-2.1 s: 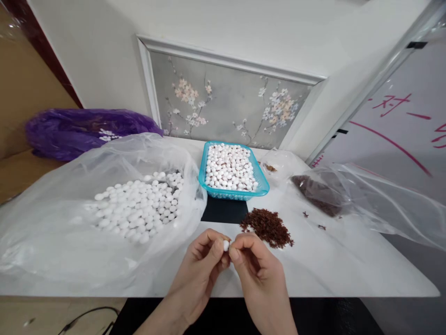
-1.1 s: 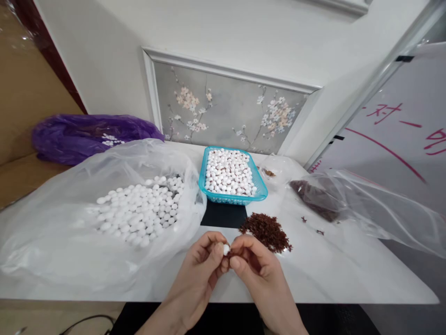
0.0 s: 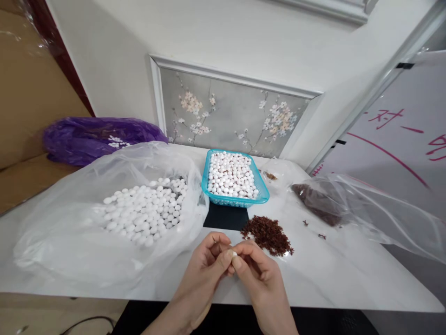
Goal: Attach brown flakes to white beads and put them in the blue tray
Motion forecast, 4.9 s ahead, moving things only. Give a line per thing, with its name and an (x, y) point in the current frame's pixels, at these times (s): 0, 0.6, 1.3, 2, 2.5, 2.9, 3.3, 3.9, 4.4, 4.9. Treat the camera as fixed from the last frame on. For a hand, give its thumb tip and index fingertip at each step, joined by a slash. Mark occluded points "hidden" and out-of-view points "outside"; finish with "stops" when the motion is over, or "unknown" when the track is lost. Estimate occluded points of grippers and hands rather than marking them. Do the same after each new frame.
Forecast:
white bead: (234, 255) (233, 258) (238, 265) hidden hidden hidden hidden hidden hidden hidden
white bead: hidden hidden hidden hidden hidden (187, 230) (216, 246) (230, 247) (231, 249) (225, 249)
left hand: (234, 247)/(231, 246) (233, 252)/(229, 244) (240, 260)/(233, 246) (230, 248)/(234, 247) (169, 235)/(186, 237) (179, 229)/(189, 235) (215, 241)/(217, 236) (230, 249)/(230, 238) (232, 251)/(234, 243) (223, 243)/(233, 248)
right hand: (235, 257)/(229, 260) (236, 263)/(227, 250) (239, 265)/(230, 268) (235, 192)/(233, 191) (255, 200)/(250, 201) (254, 235)/(246, 239) (262, 233)/(254, 235) (252, 256)/(248, 256) (251, 259)/(251, 259) (248, 258)/(246, 260)

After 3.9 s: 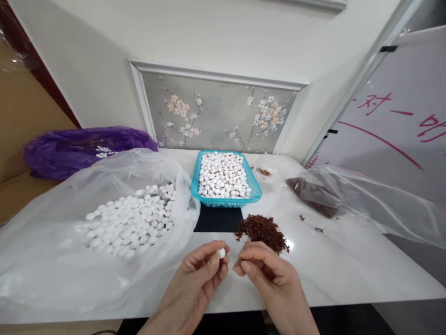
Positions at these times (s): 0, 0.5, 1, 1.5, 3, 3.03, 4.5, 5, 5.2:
white bead: (222, 253) (221, 256) (215, 256) (219, 261) (223, 264) (223, 264) (230, 273) (230, 234) hidden
brown flake: hidden (238, 267) (235, 268) (222, 269) hidden hidden hidden hidden hidden
left hand: (221, 255)/(221, 244) (223, 258)/(224, 250) (213, 250)/(223, 255) (217, 257)/(220, 262) (223, 265)/(223, 264) (223, 266)/(223, 265) (236, 272)/(225, 255) (231, 235)/(230, 231) (234, 197)/(229, 184)
right hand: (243, 262)/(239, 262) (242, 265)/(242, 266) (238, 265)/(237, 266) (227, 269)/(226, 277) (226, 264)/(230, 265) (226, 264)/(230, 266) (235, 274)/(223, 279) (275, 247)/(268, 239) (265, 248)/(260, 242)

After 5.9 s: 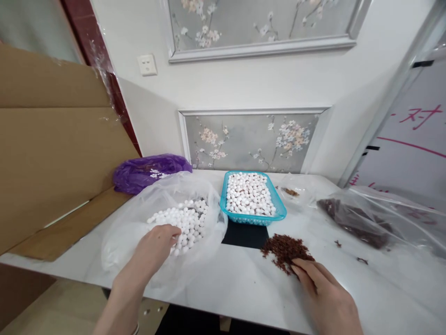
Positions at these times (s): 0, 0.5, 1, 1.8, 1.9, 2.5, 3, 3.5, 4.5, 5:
white bead: hidden (238, 252) (251, 261) (254, 266) (254, 267) (256, 266) (258, 273) (261, 273) (285, 246) (271, 226)
brown flake: hidden hidden hidden (257, 271) (257, 271) hidden hidden (262, 278) (290, 252) hidden
left hand: (176, 237)/(184, 236) (235, 253)/(239, 246) (251, 258)/(252, 259) (254, 262)/(256, 265) (254, 262)/(256, 266) (255, 261)/(255, 262) (262, 273)/(257, 269) (259, 267)/(258, 261) (292, 254)/(287, 242) (273, 224)/(274, 226)
right hand: (300, 265)/(294, 261) (288, 265)/(286, 267) (264, 271)/(263, 275) (260, 270)/(259, 279) (259, 270)/(258, 277) (260, 272)/(255, 262) (260, 274)/(254, 281) (271, 276)/(264, 264) (326, 267)/(318, 269) (323, 269)/(315, 267)

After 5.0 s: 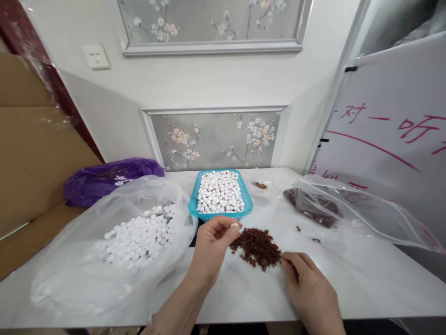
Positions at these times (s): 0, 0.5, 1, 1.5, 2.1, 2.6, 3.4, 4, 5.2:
white bead: hidden hidden (169, 222) (220, 269) (218, 268) (220, 269) (221, 272) (221, 274) (220, 266)
brown flake: hidden hidden hidden (237, 275) (222, 275) (225, 276) (224, 277) (224, 278) (220, 271)
left hand: (237, 224)/(239, 225) (186, 211)/(197, 208) (169, 226)/(177, 222) (221, 267)/(223, 262) (217, 260)/(221, 273) (218, 265)/(224, 262) (221, 269)/(222, 269) (222, 272)/(221, 272) (218, 262)/(223, 262)
right hand: (286, 258)/(281, 258) (293, 263)/(294, 260) (289, 264)/(289, 258) (240, 277)/(239, 279) (228, 274)/(225, 285) (231, 276)/(229, 285) (229, 277)/(227, 287) (230, 276)/(229, 285) (251, 262)/(247, 260)

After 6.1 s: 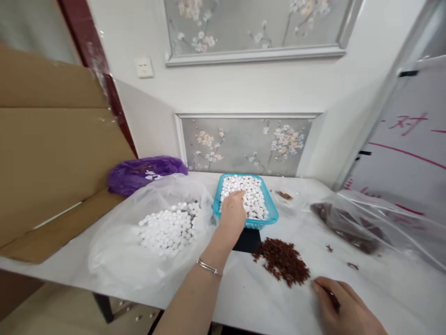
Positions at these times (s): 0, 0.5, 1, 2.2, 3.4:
white bead: hidden hidden (197, 212) (238, 271) (240, 272)
left hand: (248, 199)/(250, 194) (198, 216)/(198, 208) (196, 217)/(201, 216) (238, 267)/(239, 268) (240, 269)/(241, 272)

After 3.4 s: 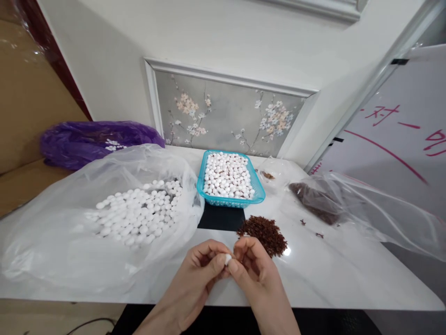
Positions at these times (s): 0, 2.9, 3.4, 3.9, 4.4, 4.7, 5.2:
white bead: hidden (183, 223) (226, 252) (228, 258) (230, 261) (230, 262) (231, 256)
brown flake: hidden hidden (244, 268) (234, 263) (234, 264) (234, 264) (232, 260)
left hand: (228, 255)/(229, 258) (177, 222)/(185, 216) (222, 243)/(229, 250) (227, 254)/(229, 257) (229, 257)/(229, 257) (231, 259)/(230, 258) (230, 252)/(233, 254)
right hand: (233, 259)/(236, 255) (278, 262)/(270, 253) (249, 264)/(246, 276) (241, 262)/(237, 272) (239, 263)/(237, 276) (238, 262)/(238, 276) (242, 256)/(244, 251)

